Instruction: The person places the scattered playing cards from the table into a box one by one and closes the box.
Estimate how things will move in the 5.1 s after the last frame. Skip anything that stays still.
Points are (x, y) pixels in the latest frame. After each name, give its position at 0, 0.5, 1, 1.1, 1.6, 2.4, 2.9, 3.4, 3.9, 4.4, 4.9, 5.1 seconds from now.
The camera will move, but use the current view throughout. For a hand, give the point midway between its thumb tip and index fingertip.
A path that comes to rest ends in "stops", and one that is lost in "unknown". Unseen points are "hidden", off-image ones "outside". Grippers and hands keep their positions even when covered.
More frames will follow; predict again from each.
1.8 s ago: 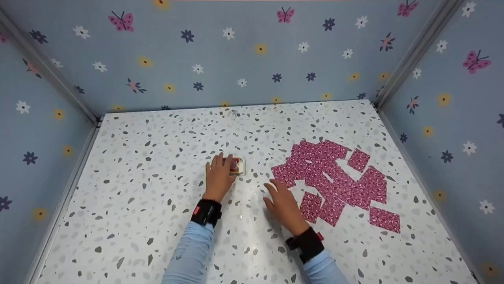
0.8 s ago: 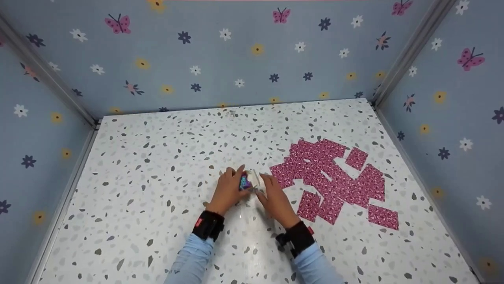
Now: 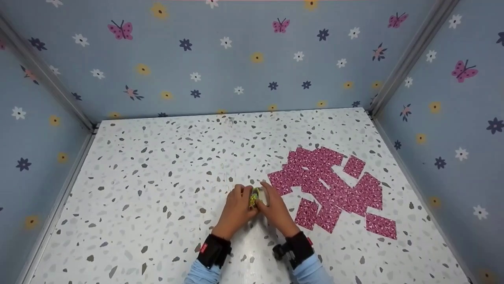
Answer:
shiny holographic card box: (253, 198) (254, 199) (255, 194) (256, 193) (254, 197) (242, 189) (242, 188) (247, 190) (267, 195) stops
pink patterned playing card: (306, 214) (306, 214) (306, 214) (306, 214) (306, 214) (301, 215) (298, 217) (298, 216) (303, 184) (288, 192) (283, 193) (283, 193)
left hand: (249, 194) (252, 193) (252, 188) (252, 189) (251, 194) (241, 184) (241, 183) (248, 187) (263, 191) (264, 190) (268, 191) (270, 192)
right hand: (254, 187) (256, 185) (258, 180) (259, 180) (262, 184) (296, 200) (296, 205) (298, 201) (299, 172) (288, 176) stops

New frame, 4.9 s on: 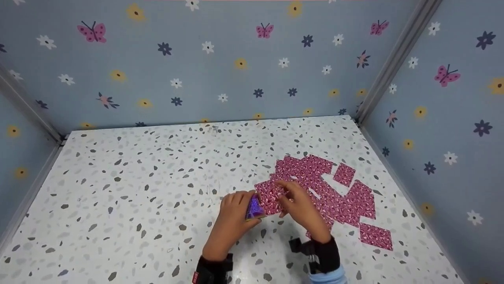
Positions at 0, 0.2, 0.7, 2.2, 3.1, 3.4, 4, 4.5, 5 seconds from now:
shiny holographic card box: (253, 207) (255, 207) (261, 208) (263, 206) (263, 208) (261, 207) (262, 208) (259, 208) (257, 208)
pink patterned playing card: (318, 230) (318, 230) (318, 230) (318, 230) (317, 229) (314, 233) (298, 219) (296, 189) (277, 196)
right hand: (271, 186) (273, 188) (270, 193) (316, 210) (318, 222) (318, 227) (307, 214) (301, 179) (284, 187)

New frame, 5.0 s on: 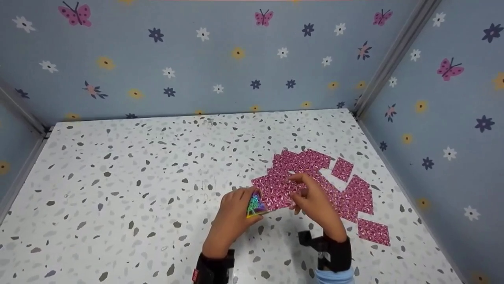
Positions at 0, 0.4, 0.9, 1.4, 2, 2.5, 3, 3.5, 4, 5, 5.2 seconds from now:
pink patterned playing card: (279, 196) (276, 199) (271, 199) (265, 198) (263, 197) hidden hidden hidden hidden hidden hidden
pink patterned playing card: (374, 232) (374, 232) (374, 232) (374, 232) (374, 232) (374, 232) (374, 232) (372, 231) (372, 234) (370, 248) (370, 248)
right hand: (283, 183) (276, 183) (270, 185) (264, 191) (262, 193) (305, 203) (347, 224) (366, 228) (366, 229) (363, 237) (363, 236)

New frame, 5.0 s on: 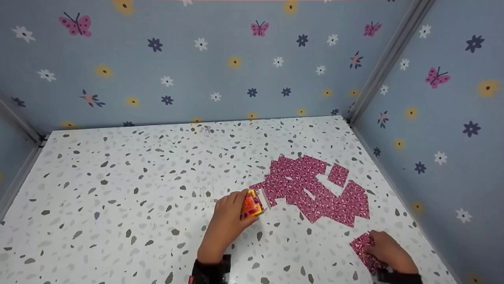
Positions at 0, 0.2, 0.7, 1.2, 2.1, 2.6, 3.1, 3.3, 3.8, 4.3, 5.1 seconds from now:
pink patterned playing card: (368, 252) (368, 252) (340, 235) (302, 212) (283, 195) (277, 200) (272, 202) (270, 201) (264, 201) hidden hidden
left hand: (247, 200) (247, 200) (248, 200) (242, 200) (249, 204) (258, 204) (256, 203) (255, 202) (251, 201) stops
right hand: (360, 242) (360, 240) (334, 218) (298, 193) (288, 179) (277, 186) (267, 189) (263, 190) (260, 196) (301, 192) (303, 203)

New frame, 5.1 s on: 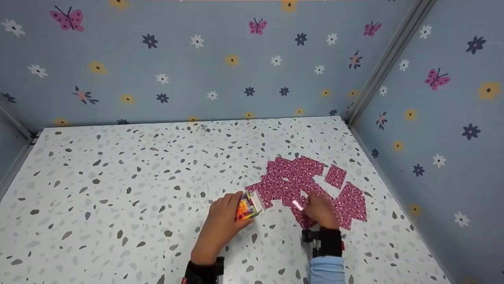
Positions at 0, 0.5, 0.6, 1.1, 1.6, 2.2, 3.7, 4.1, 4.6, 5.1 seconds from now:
pink patterned playing card: (302, 214) (305, 213) (304, 213) (297, 210) (291, 200) (274, 199) (259, 205) (254, 207) hidden hidden
right hand: (299, 205) (302, 193) (301, 193) (299, 187) (293, 182) (278, 183) (256, 195) (255, 197) (260, 193) (255, 207)

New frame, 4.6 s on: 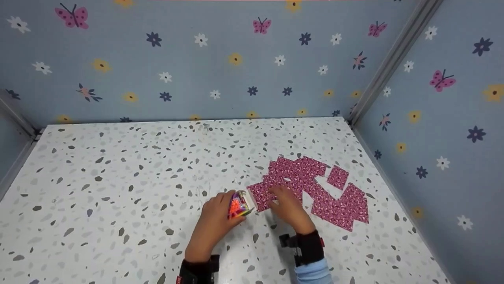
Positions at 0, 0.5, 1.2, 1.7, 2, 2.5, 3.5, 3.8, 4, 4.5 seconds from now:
pink patterned playing card: (274, 183) (274, 183) (273, 195) (274, 196) (274, 197) (277, 202) (284, 211) (286, 206) (284, 202) (282, 199)
right hand: (262, 193) (257, 206) (270, 188) (277, 189) (276, 194) (276, 203) (279, 194) (282, 188) (283, 181) (284, 181)

